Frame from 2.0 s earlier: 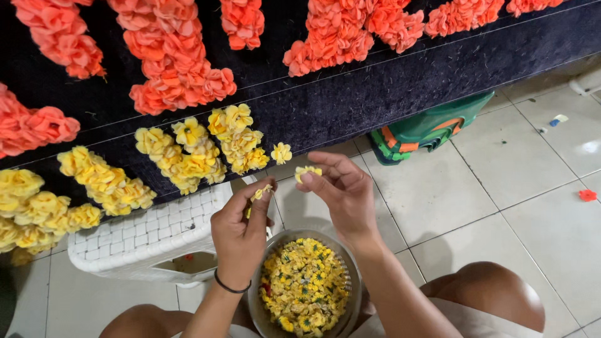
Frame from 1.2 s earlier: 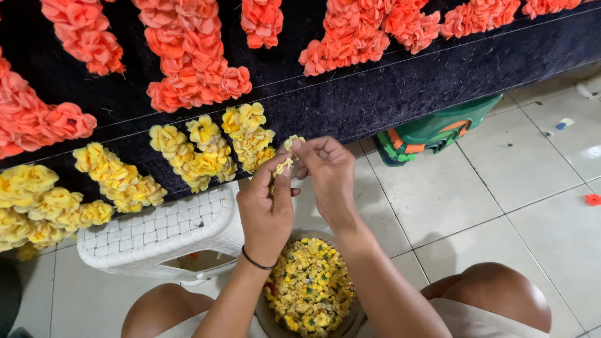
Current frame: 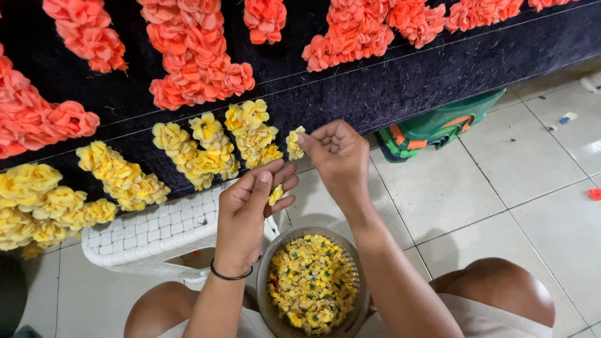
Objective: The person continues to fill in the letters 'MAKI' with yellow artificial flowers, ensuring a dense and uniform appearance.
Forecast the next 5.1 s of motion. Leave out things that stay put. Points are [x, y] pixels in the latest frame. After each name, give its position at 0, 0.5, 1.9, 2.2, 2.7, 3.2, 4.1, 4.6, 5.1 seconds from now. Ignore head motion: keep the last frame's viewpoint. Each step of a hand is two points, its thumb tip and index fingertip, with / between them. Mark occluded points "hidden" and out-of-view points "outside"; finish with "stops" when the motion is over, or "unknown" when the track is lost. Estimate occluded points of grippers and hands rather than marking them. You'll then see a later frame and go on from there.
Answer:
pale yellow artificial flower: [275, 194] [313, 140] [296, 131] [296, 131] [296, 131] [296, 131] [296, 131] hidden hidden
yellow artificial flower: hidden hidden hidden hidden hidden hidden [322, 155] [302, 120] [296, 122]
yellow artificial flower: hidden hidden hidden hidden hidden hidden [296, 179] [292, 155] [286, 166]
left hand: [268, 178]/[281, 164] [279, 182]/[276, 154] [304, 311]/[311, 293] [304, 288]/[300, 294] [315, 268]/[316, 257] [312, 262]/[311, 261] [286, 185]/[291, 177] [278, 158]/[291, 157] [272, 162]/[289, 166]
right hand: [300, 140]/[310, 142] [317, 147]/[313, 149] [329, 289]/[322, 286] [321, 275]/[320, 274] [319, 274]/[319, 272] [321, 268]/[320, 268] [331, 158]/[327, 153] [307, 125]/[307, 126] [291, 178]/[296, 159]

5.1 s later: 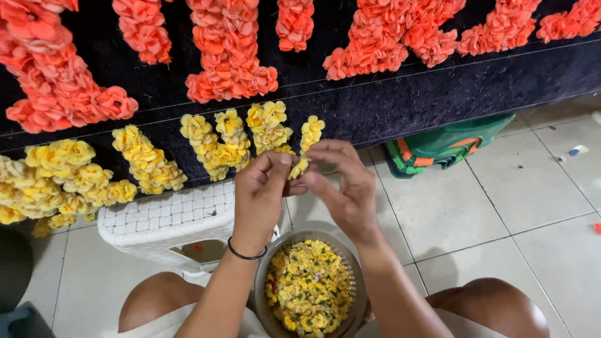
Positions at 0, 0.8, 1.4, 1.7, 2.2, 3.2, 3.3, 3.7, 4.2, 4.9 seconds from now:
yellow artificial flower: [299, 168] [315, 123] [313, 123] [313, 123] [313, 123] [313, 123] [313, 123] hidden hidden hidden
yellow artificial flower: hidden hidden hidden hidden hidden [332, 188] [335, 159] [320, 114] [310, 113] hidden
yellow artificial flower: hidden hidden hidden hidden hidden [310, 217] [308, 195] [294, 150] [289, 141] [309, 102]
yellow artificial flower: hidden hidden hidden hidden hidden [296, 209] [292, 191] [275, 157] [287, 148] [297, 162]
left hand: [287, 162]/[302, 167] [312, 202]/[318, 199] [311, 304]/[312, 283] [297, 293]/[304, 283] [310, 278]/[302, 285] [312, 216]/[319, 206] [309, 197]/[313, 185] [289, 157]/[293, 142] [276, 153]/[283, 129] [282, 155]/[296, 152]
right hand: [303, 178]/[310, 160] [326, 128]/[335, 135] [329, 297]/[320, 290] [323, 288]/[319, 285] [309, 263]/[308, 268] [335, 194]/[335, 186] [344, 163]/[341, 158] [331, 120]/[329, 118] [310, 135]/[321, 124] [317, 106]/[320, 105]

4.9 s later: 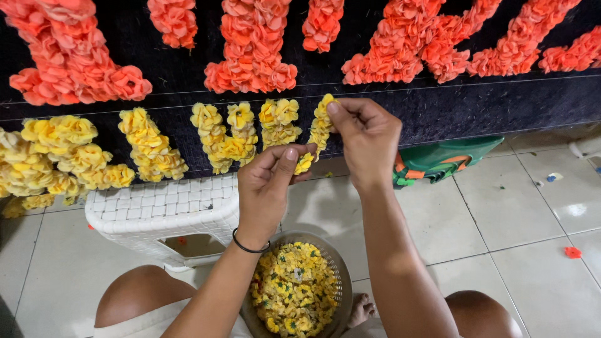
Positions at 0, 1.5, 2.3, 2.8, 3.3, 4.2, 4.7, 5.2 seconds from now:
yellow artificial flower: [303, 163] [347, 165] [330, 151] [332, 151] [326, 152] stops
pale yellow artificial flower: hidden hidden hidden hidden hidden [334, 225] [339, 200] [338, 145]
yellow artificial flower: hidden hidden hidden hidden hidden [293, 223] [296, 215] [314, 192]
left hand: [295, 155]/[308, 154] [295, 302]/[301, 299] [304, 325]/[307, 287] [294, 309]/[297, 304] [317, 251]/[314, 254] [310, 230]/[311, 218] [304, 220]/[316, 196] [318, 202]/[320, 158]
right hand: [331, 110]/[334, 109] [349, 170]/[347, 159] [335, 156]/[334, 157] [338, 159]/[330, 169] [321, 239]/[317, 233] [340, 233]/[331, 224] [351, 205]/[347, 202] [349, 152]/[344, 147]

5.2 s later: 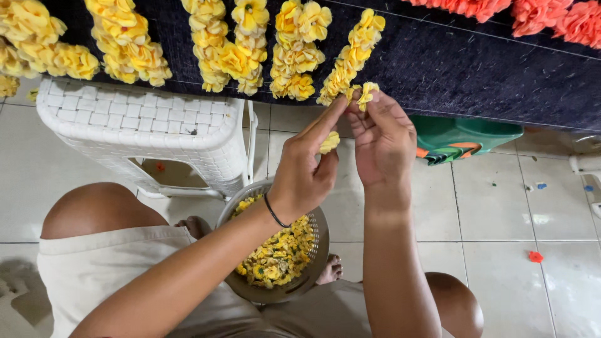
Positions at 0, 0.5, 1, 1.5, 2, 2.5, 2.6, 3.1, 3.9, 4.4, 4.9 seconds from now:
yellow artificial flower: [350, 93] [350, 93] [350, 93] [353, 100] [342, 138] [318, 148] [318, 145] [330, 125] [355, 90] stops
pale yellow artificial flower: [367, 94] [353, 90] [353, 90] [353, 90] hidden hidden hidden hidden hidden hidden hidden
yellow artificial flower: [329, 143] [321, 139] [322, 135] [372, 134] [388, 119] [358, 99] [358, 95] [352, 96] hidden hidden hidden
yellow artificial flower: hidden hidden hidden [326, 137] [313, 155] [288, 157] [287, 154] [305, 134] [318, 125] [334, 125] [358, 78]
left hand: [328, 156]/[345, 102] [323, 153]/[337, 101] [319, 140]/[331, 101] [358, 117]/[350, 103] [334, 155]/[338, 153] [314, 159]/[322, 152] [314, 157]/[323, 149] [323, 140]/[327, 134] [322, 136]/[330, 125] [327, 144]/[335, 105] [299, 153]/[322, 132]
right hand: [374, 107]/[370, 100] [373, 96]/[371, 105] [330, 148]/[329, 145] [377, 141]/[375, 133] [397, 128]/[393, 121] [365, 106]/[362, 103] [364, 102]/[363, 103] [341, 128]/[349, 123] [359, 92]/[363, 108] [344, 129]/[347, 123] [361, 87]/[363, 92]

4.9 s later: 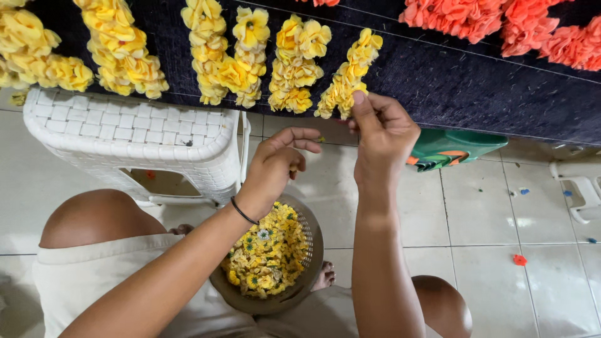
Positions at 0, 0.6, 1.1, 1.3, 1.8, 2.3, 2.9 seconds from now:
yellow artificial flower: [294, 169] [331, 138] [367, 87] [365, 92] [361, 87] [353, 84] [353, 84]
left hand: [295, 162]/[318, 141] [313, 153]/[340, 124] [316, 173]/[338, 157] [316, 174]/[337, 162] [317, 181]/[334, 172] [301, 242]/[299, 239] [286, 239]/[286, 234]
right hand: [358, 98]/[359, 103] [339, 141]/[338, 136] [375, 92]/[371, 94] [375, 96]/[372, 100] [377, 87]/[382, 100] [366, 89]/[376, 98] [295, 232]/[286, 228]

